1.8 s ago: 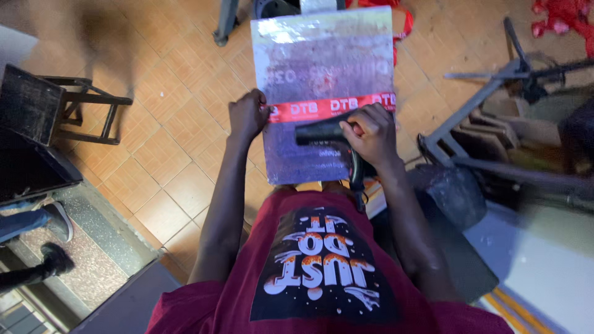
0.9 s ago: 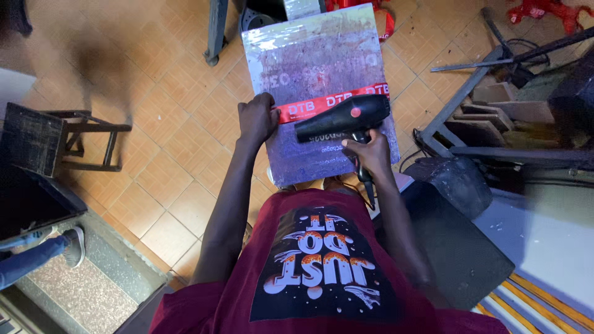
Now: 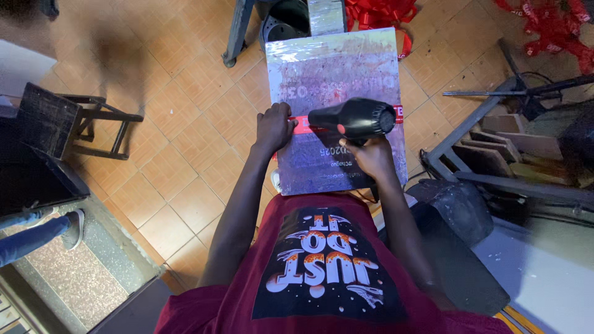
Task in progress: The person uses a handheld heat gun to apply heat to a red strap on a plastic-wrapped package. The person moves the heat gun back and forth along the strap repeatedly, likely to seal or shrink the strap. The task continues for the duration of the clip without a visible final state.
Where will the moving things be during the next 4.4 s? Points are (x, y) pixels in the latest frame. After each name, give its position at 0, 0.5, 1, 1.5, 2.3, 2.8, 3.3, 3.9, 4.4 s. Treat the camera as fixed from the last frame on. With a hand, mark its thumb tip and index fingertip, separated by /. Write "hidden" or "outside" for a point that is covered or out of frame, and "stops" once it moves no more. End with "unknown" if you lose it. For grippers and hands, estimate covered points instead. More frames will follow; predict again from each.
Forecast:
black heat gun: (356, 120) (340, 123) (350, 129) (356, 124) (343, 129) (360, 126) (355, 128) (362, 123) (379, 123)
red strap with white DTB lettering: (304, 124) (300, 125) (318, 123) (319, 123) (307, 125) (321, 124) (318, 124) (320, 124) (329, 125)
left hand: (298, 121)/(288, 114) (294, 118)/(289, 115) (295, 121)/(289, 115) (296, 121)/(289, 115) (296, 119)/(292, 116) (300, 127)/(293, 115) (302, 136)/(294, 115) (300, 129)/(293, 117) (309, 125)/(305, 122)
right hand: (342, 145)/(355, 133) (336, 147)/(346, 142) (344, 149)/(363, 151) (353, 146)/(372, 145) (342, 151)/(354, 144) (354, 148)/(361, 138) (351, 148)/(362, 142) (357, 146)/(371, 141) (373, 141)/(384, 143)

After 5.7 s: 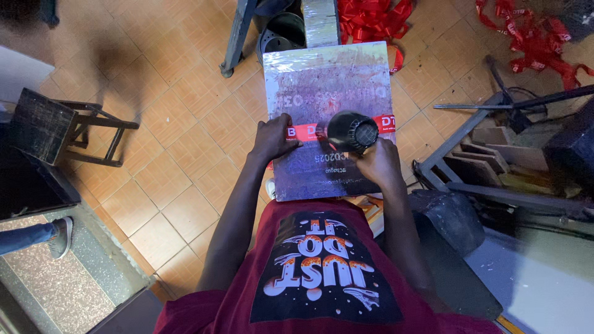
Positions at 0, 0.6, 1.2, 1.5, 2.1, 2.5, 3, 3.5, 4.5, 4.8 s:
black heat gun: (350, 133) (347, 132) (351, 138) (363, 131) (333, 137) (359, 136) (354, 128) (348, 132) (340, 132) (356, 135)
red strap with white DTB lettering: (317, 132) (313, 132) (319, 132) (327, 131) (301, 134) (324, 131) (321, 133) (314, 136) (305, 135) (323, 134)
left hand: (298, 145)/(290, 126) (298, 148)/(289, 125) (299, 148)/(290, 124) (300, 148)/(290, 125) (299, 149)/(290, 126) (300, 147)/(290, 126) (304, 135)/(299, 127) (300, 137)/(296, 128) (297, 147)/(290, 128) (296, 149)/(290, 127)
right hand: (346, 148)/(366, 154) (341, 148)/(360, 157) (350, 155)/(366, 158) (356, 147)/(374, 158) (335, 152)/(352, 159) (355, 156)/(379, 159) (351, 148)/(371, 151) (347, 153)/(362, 150) (342, 154)/(357, 151) (357, 152)/(373, 151)

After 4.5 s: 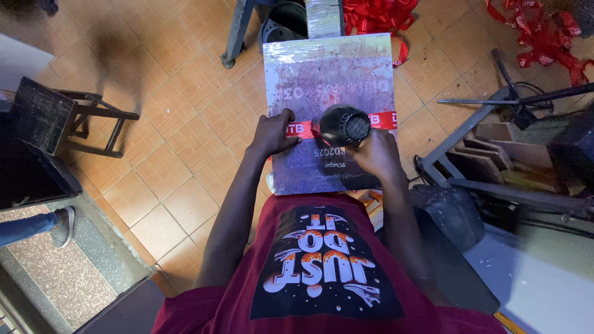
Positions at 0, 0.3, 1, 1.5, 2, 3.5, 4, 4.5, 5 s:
black heat gun: (343, 126) (360, 129) (342, 124) (362, 124) (345, 131) (375, 128) (361, 129) (349, 124) (349, 130)
red strap with white DTB lettering: (307, 129) (325, 128) (309, 129) (326, 128) (309, 129) (326, 130) (324, 129) (316, 129) (316, 130)
left hand: (299, 141)/(292, 121) (298, 142)/(292, 120) (301, 144)/(292, 120) (299, 138)/(294, 120) (302, 140)/(296, 118) (280, 130)/(277, 123) (295, 137)/(288, 120) (295, 143)/(288, 120) (292, 146)/(288, 120)
right hand: (344, 149)/(360, 146) (360, 147)/(376, 146) (344, 143)/(360, 143) (365, 145)/(381, 142) (345, 149)/(360, 148) (365, 146)/(389, 154) (360, 151)/(378, 151) (346, 144)/(363, 148) (351, 152)/(368, 151)

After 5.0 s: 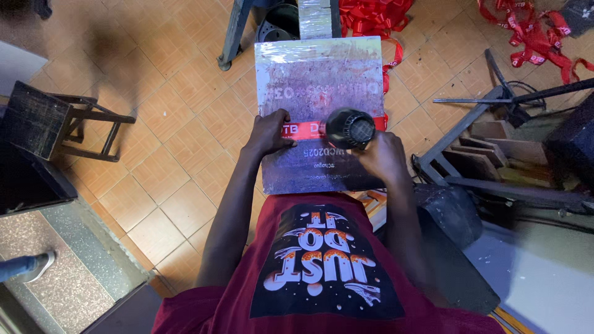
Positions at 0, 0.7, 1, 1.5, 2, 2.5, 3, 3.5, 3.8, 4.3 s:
black heat gun: (349, 129) (339, 136) (359, 134) (347, 129) (356, 127) (359, 126) (364, 128) (368, 132) (358, 128) (354, 131)
red strap with white DTB lettering: (316, 130) (308, 130) (324, 129) (313, 131) (321, 130) (324, 129) (326, 131) (327, 131) (321, 131) (318, 130)
left hand: (292, 145)/(287, 120) (296, 146)/(291, 121) (295, 146)/(291, 121) (294, 146)/(290, 121) (296, 135)/(292, 121) (315, 130)/(310, 121) (287, 129)/(284, 124) (297, 131)/(293, 124) (300, 138)/(293, 122) (299, 142)/(293, 122)
right hand: (352, 150)/(369, 149) (345, 157)/(359, 153) (360, 155)/(375, 155) (345, 151)/(362, 148) (354, 149)/(369, 149) (357, 147)/(377, 147) (357, 149)/(377, 153) (363, 152)/(385, 154) (352, 148)/(373, 153) (351, 151)/(371, 154)

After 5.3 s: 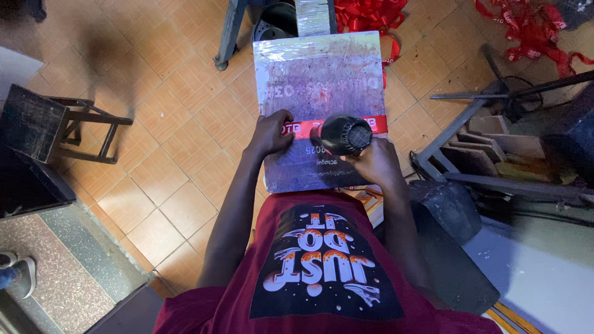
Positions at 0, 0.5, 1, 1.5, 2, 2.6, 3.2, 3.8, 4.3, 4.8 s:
black heat gun: (343, 135) (373, 128) (352, 125) (338, 131) (368, 133) (349, 130) (379, 129) (344, 133) (352, 128) (339, 128)
red strap with white DTB lettering: (310, 128) (325, 128) (315, 129) (304, 130) (324, 129) (313, 129) (327, 126) (309, 131) (317, 130) (305, 132)
left hand: (293, 136)/(291, 119) (292, 134)/(292, 119) (292, 134)/(292, 120) (292, 135)/(291, 120) (293, 135)/(291, 120) (302, 132)/(300, 122) (292, 124)/(289, 120) (289, 132)/(282, 127) stops
right hand: (342, 152)/(358, 149) (366, 148)/(382, 157) (347, 147)/(368, 154) (336, 150)/(355, 147) (363, 152)/(383, 154) (347, 149)/(362, 148) (366, 145)/(388, 152) (347, 149)/(363, 145) (347, 144)/(367, 151) (339, 145)/(357, 149)

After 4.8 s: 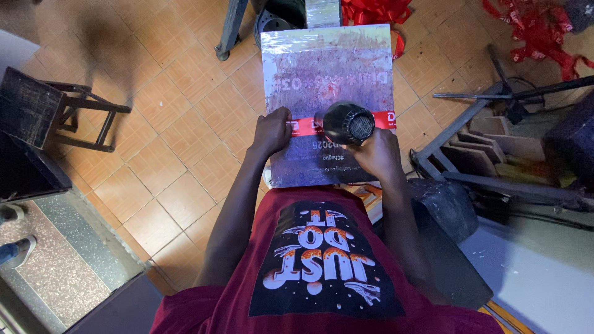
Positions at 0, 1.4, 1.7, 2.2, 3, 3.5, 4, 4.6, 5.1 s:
black heat gun: (346, 123) (348, 131) (358, 124) (367, 127) (377, 128) (368, 130) (358, 130) (344, 123) (342, 126)
red strap with white DTB lettering: (310, 126) (312, 125) (322, 125) (326, 124) (327, 125) (330, 125) (323, 126) (309, 127) (307, 127)
left hand: (290, 126)/(289, 120) (299, 131)/(296, 119) (301, 133)/(295, 119) (304, 127)/(296, 114) (291, 125)/(282, 119) (302, 133)/(297, 119) (296, 137)/(291, 118) stops
right hand: (346, 141)/(363, 145) (353, 151)/(366, 148) (354, 143)/(375, 147) (362, 147)/(385, 148) (370, 149)/(390, 148) (365, 151)/(387, 151) (356, 151)/(379, 147) (338, 145)/(361, 142) (341, 148)/(356, 143)

